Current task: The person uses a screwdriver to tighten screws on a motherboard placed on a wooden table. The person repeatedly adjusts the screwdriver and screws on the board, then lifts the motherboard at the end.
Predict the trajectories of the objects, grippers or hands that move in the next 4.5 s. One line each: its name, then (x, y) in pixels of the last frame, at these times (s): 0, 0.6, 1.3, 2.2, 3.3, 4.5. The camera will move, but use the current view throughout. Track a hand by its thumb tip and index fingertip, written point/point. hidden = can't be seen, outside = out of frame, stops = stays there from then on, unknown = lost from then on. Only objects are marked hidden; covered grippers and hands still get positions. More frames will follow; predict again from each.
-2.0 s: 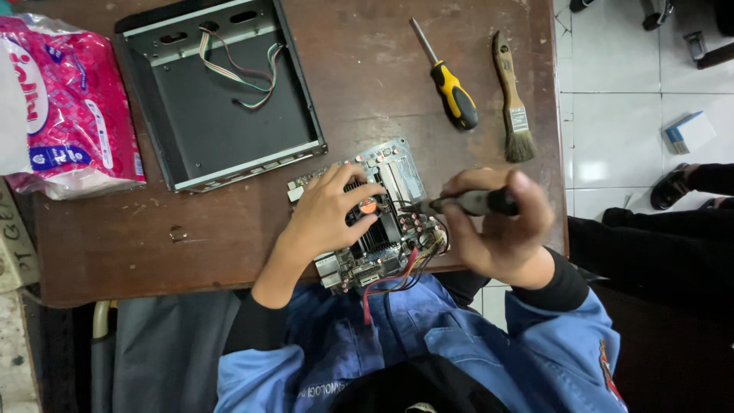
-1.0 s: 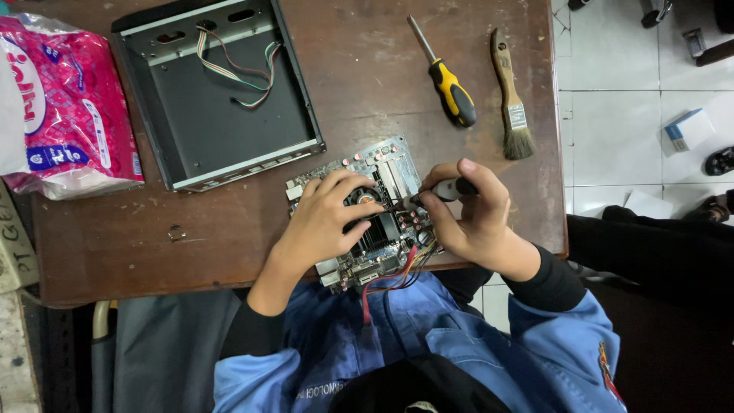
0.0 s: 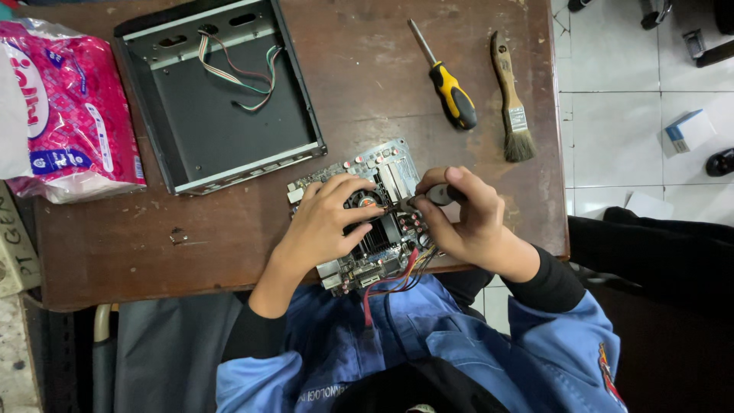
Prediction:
grey and black precision screwdriver: (432, 197) (422, 204) (394, 208) (395, 217) (408, 217) (488, 203)
left hand: (369, 227)/(377, 215) (371, 227)/(377, 215) (369, 227)/(376, 208) (368, 229)/(376, 213) (369, 227)/(380, 211) (341, 242)/(353, 232)
right hand: (420, 206)/(449, 171) (427, 216)/(422, 184) (405, 224)/(395, 210) (406, 234)/(392, 202) (406, 229)/(405, 200) (498, 213)/(583, 157)

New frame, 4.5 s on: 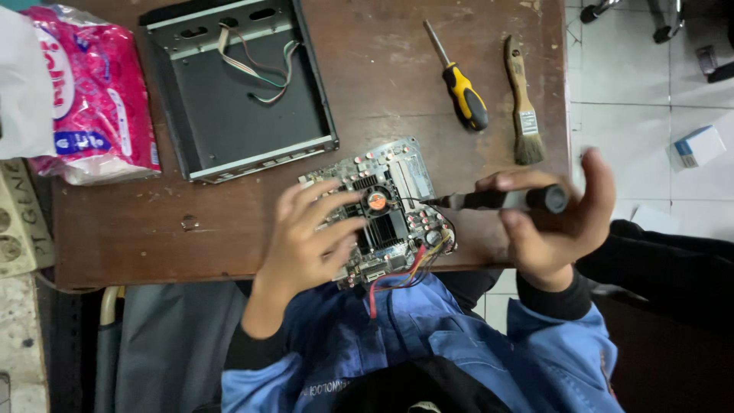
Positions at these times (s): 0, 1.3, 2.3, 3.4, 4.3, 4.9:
grey and black precision screwdriver: (500, 200) (195, 214) (267, 218) (521, 154) (502, 170) (493, 170)
left hand: (352, 235)/(364, 226) (205, 229)/(198, 229) (284, 248)/(281, 246) (399, 189)/(403, 189) stops
right hand: (509, 211)/(596, 157) (214, 208)/(212, 204) (278, 225)/(270, 212) (518, 150)/(539, 136) (483, 173)/(502, 156) (473, 176)/(490, 159)

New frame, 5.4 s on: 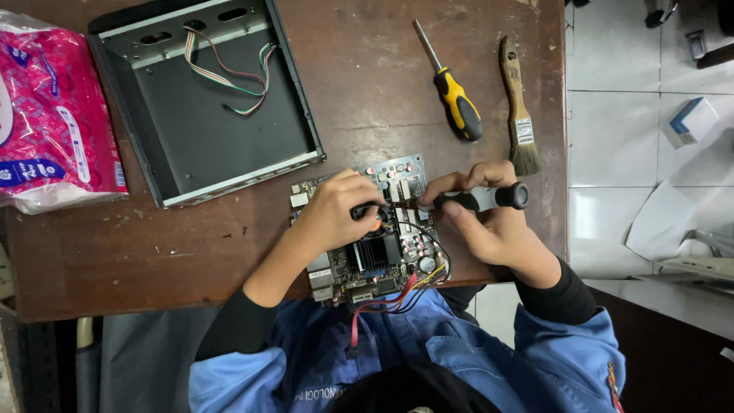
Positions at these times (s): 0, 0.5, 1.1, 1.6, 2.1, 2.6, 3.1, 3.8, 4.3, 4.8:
grey and black precision screwdriver: (473, 200) (450, 203) (411, 197) (408, 217) (393, 207) (374, 223) (385, 208) (397, 204) (396, 206) (410, 225)
left hand: (376, 208)/(382, 205) (376, 208)/(380, 206) (373, 209)/(377, 207) (399, 219)/(391, 209) (398, 221)/(399, 177) (387, 221)/(389, 214) (404, 213)/(395, 201) (408, 210)/(404, 197) (408, 224)/(403, 192) (382, 226)/(402, 209)
right hand: (450, 206)/(467, 187) (419, 213)/(435, 192) (384, 202)/(391, 190) (370, 217)/(390, 173) (401, 215)/(386, 192) (416, 224)/(375, 224) (414, 210)/(369, 189) (397, 212)/(397, 185) (400, 206)/(386, 190) (424, 230)/(379, 225)

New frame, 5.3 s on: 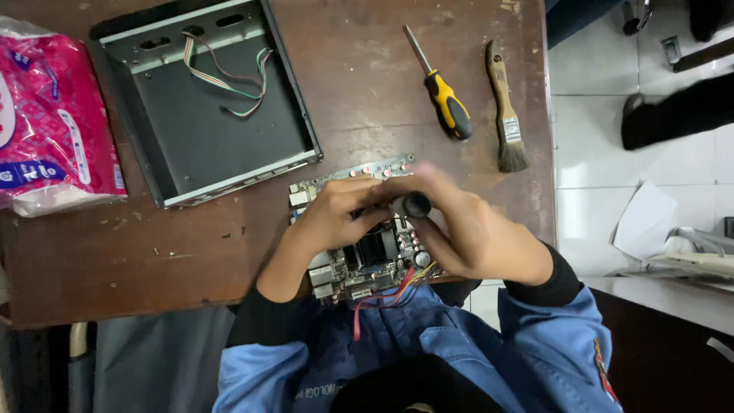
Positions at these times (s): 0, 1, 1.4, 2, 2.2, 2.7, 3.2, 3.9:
grey and black precision screwdriver: (408, 205) (395, 208) (383, 227) (383, 217) (404, 204) (489, 200) (504, 195) (473, 197)
left hand: (391, 209)/(394, 206) (397, 213)/(395, 196) (396, 222)/(400, 205) (382, 215)/(390, 206) (388, 206)/(398, 177) (366, 211)/(378, 206) (365, 207)/(374, 202) (201, 266)/(213, 258)
right hand: (413, 215)/(382, 189) (380, 212)/(394, 186) (383, 233)/(378, 212) (383, 221)/(367, 203) (390, 214)/(409, 184) (487, 207)/(507, 180) (508, 202)/(523, 179) (478, 209)/(495, 173)

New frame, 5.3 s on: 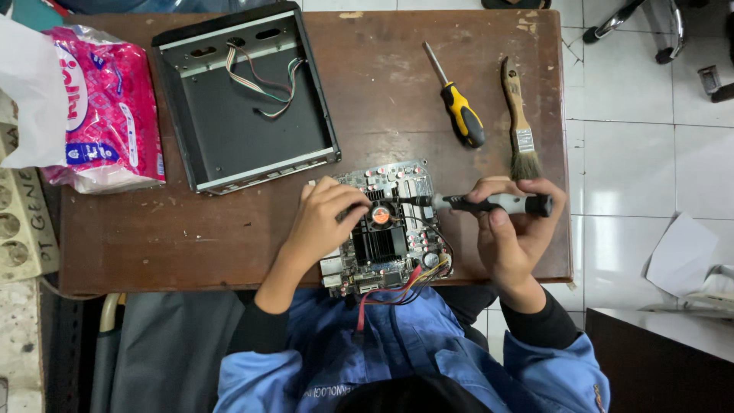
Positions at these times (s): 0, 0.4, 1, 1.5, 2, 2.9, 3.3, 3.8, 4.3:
grey and black precision screwdriver: (486, 203) (485, 203) (447, 186) (442, 188) (388, 184) (390, 184) (369, 194) (347, 203) (360, 197)
motherboard with fan and cables: (381, 227) (380, 227) (376, 226) (374, 226) (371, 227) (371, 226) (364, 226) (368, 230) (370, 234)
left hand: (367, 208)/(368, 206) (364, 207)/(366, 204) (361, 209)/(364, 204) (364, 210)/(364, 205) (365, 210)/(365, 203) (365, 208)/(365, 204) (365, 214)/(372, 189) (367, 212)/(359, 214) (379, 202)/(365, 206)
right hand: (501, 211)/(529, 187) (501, 211)/(527, 189) (445, 195)/(464, 161) (436, 196)/(454, 165) (373, 189)/(375, 162) (386, 193)/(386, 186) (376, 205)/(363, 178) (351, 210)/(338, 198) (368, 198)/(346, 179)

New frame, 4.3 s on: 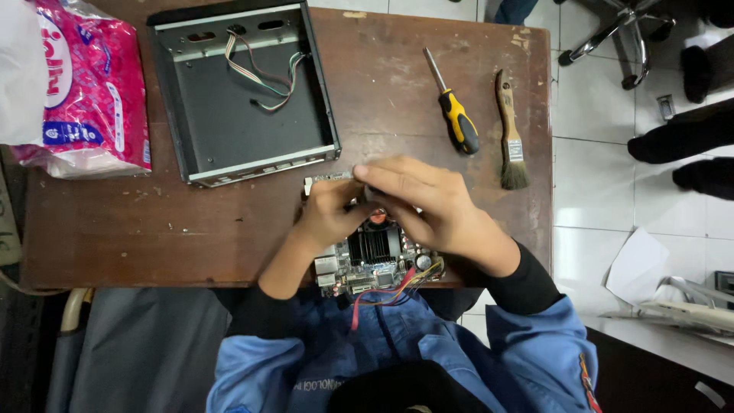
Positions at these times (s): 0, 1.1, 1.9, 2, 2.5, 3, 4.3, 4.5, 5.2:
grey and black precision screwdriver: (369, 192) (363, 190) (359, 201) (358, 201) (366, 191) (366, 190) (358, 196) (353, 199) (357, 193)
left hand: (378, 201)/(363, 204) (377, 198)/(371, 182) (381, 206)/(376, 202) (385, 218)/(380, 198) (380, 203)/(378, 200) (374, 200)/(371, 195) (368, 206)/(364, 204) (384, 209)/(375, 196) (379, 198)/(373, 190)
right hand: (376, 194)/(356, 173) (372, 208)/(341, 192) (372, 204)/(358, 194) (356, 214)/(357, 197) (374, 198)/(365, 180) (373, 201)/(359, 181) (376, 205)/(356, 191) (361, 206)/(353, 185) (360, 202)/(355, 173)

